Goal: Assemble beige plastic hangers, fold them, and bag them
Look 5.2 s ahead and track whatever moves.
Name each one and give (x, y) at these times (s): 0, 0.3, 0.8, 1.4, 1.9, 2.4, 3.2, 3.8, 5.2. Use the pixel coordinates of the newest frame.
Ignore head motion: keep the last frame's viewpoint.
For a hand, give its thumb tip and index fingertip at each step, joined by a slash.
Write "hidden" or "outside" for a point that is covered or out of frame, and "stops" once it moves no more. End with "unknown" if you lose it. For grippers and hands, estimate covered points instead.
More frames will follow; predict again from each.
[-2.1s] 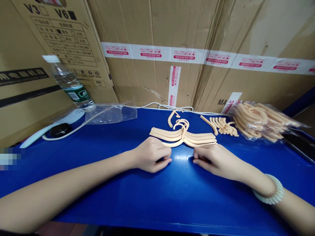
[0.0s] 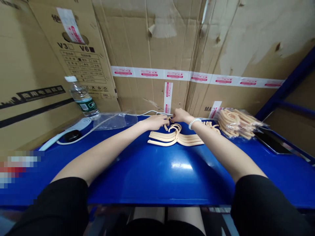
beige plastic hanger arm: (165, 126) (165, 126) (170, 125) (163, 133) (160, 142) (160, 145) (160, 143) (161, 146) (163, 136)
beige plastic hanger hook: (175, 116) (177, 115) (181, 113) (181, 124) (176, 131) (177, 131) (181, 129) (181, 132) (179, 135)
left hand: (161, 124)/(168, 126) (162, 125)/(167, 128) (167, 133)/(170, 133) (171, 142)/(166, 140) (171, 146)/(165, 145) (172, 148)/(166, 148) (172, 147)/(166, 147) (173, 149)/(167, 151) (175, 149)/(168, 142)
right hand: (170, 119)/(173, 118) (169, 119)/(172, 119) (186, 120)/(188, 124) (180, 141)/(182, 142) (178, 143)/(178, 145) (179, 145)/(179, 142) (179, 143)/(180, 143) (178, 146)/(179, 145) (203, 134)/(198, 135)

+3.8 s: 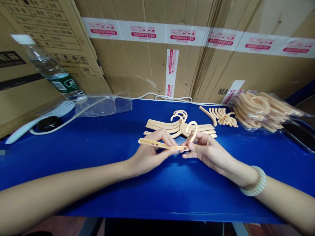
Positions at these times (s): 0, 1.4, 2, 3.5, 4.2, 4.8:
beige plastic hanger arm: (161, 145) (164, 129) (162, 128) (164, 130) (162, 131) (161, 130)
beige plastic hanger hook: (194, 126) (187, 128) (185, 127) hidden (170, 133) (173, 130)
beige plastic hanger arm: (209, 114) (208, 113) (204, 115) (202, 134) (204, 134) (206, 137)
left hand: (178, 148)/(170, 150) (180, 147)/(172, 136) (180, 144)/(170, 133) (182, 149)/(173, 138) (180, 146)/(175, 142) (181, 148)/(174, 136)
right hand: (186, 146)/(188, 142) (217, 124)/(210, 125) (218, 115)/(214, 113) (185, 148)/(188, 141) (185, 147)/(188, 141) (184, 151)/(189, 145)

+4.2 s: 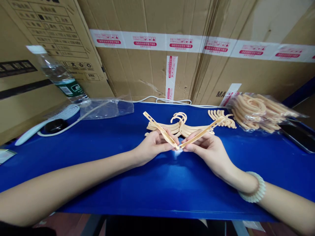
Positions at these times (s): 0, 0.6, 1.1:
beige plastic hanger hook: (169, 133) (172, 131) (184, 128)

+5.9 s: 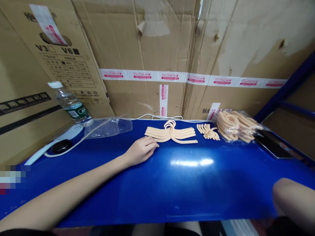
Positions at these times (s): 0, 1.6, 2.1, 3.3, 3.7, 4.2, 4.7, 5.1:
beige plastic hanger arm: (162, 140) (162, 140) (162, 140) (159, 142) (158, 143) (157, 144) (158, 145) (160, 146)
beige plastic hanger hook: (171, 126) (171, 126) (171, 126) (170, 125) (169, 124) (166, 135) (166, 141) (167, 141)
beige plastic hanger arm: (184, 142) (184, 142) (184, 142) (181, 147) (181, 147) (179, 146) (180, 147) (181, 148)

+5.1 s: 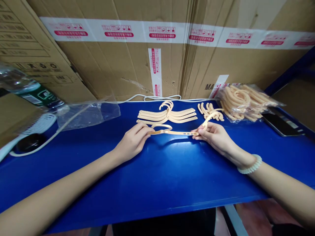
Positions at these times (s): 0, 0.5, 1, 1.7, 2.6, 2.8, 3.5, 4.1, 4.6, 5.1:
beige plastic hanger arm: (157, 132) (155, 133) (151, 143) (156, 133) stops
beige plastic hanger hook: (165, 126) (166, 107) (166, 127) (168, 119) (168, 116) (167, 116) stops
beige plastic hanger arm: (182, 133) (183, 129) (183, 143) (187, 133) stops
beige plastic hanger: (168, 119) (168, 119) (168, 119) (168, 119) (168, 119) (168, 119) (168, 119) (167, 117) (167, 116) (164, 112)
small beige hanger end clip: (207, 121) (216, 114) (212, 133) (210, 130) (208, 129) (205, 130) (208, 130) (211, 128) stops
small beige hanger end clip: hidden hidden hidden hidden hidden hidden hidden (218, 112) (216, 113) (224, 110)
left hand: (149, 134)/(155, 133) (150, 135)/(154, 131) (144, 141)/(145, 144) (144, 133)/(152, 133) (145, 131)/(149, 130) (144, 130)/(148, 130) (143, 129)/(147, 128) (141, 121)/(144, 119) (145, 122)/(147, 122) (142, 118)/(143, 119)
right hand: (197, 130)/(199, 131) (203, 121)/(202, 118) (215, 132)/(213, 130) (214, 128)/(213, 130) (212, 125)/(205, 122) (203, 130)/(193, 127) (206, 124)/(199, 122) (216, 117)/(215, 119) (215, 118)/(213, 120) (224, 112)/(220, 111)

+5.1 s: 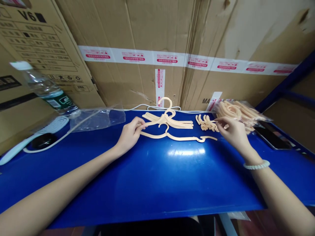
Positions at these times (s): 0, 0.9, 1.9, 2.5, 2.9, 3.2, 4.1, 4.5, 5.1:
beige plastic hanger: (164, 120) (165, 120) (167, 127) (168, 129) (168, 127) (169, 122) (166, 134) stops
small beige hanger end clip: (217, 121) (216, 119) (207, 128) (206, 127) (208, 127) (212, 125) (203, 138) (201, 138) (200, 140)
left hand: (144, 125)/(145, 126) (144, 128)/(148, 125) (144, 130)/(149, 130) (145, 130)/(150, 131) (146, 131)/(151, 132) (151, 135)/(154, 132) (145, 138)/(145, 140) (147, 140)/(154, 135) (149, 142)/(150, 140)
right hand: (216, 123)/(213, 122) (214, 121)/(212, 119) (200, 131)/(200, 132) (197, 134)/(198, 136) (198, 132)/(200, 134) (200, 129)/(202, 130) (205, 141)/(206, 140) (197, 143)/(195, 136) (197, 143)/(198, 141)

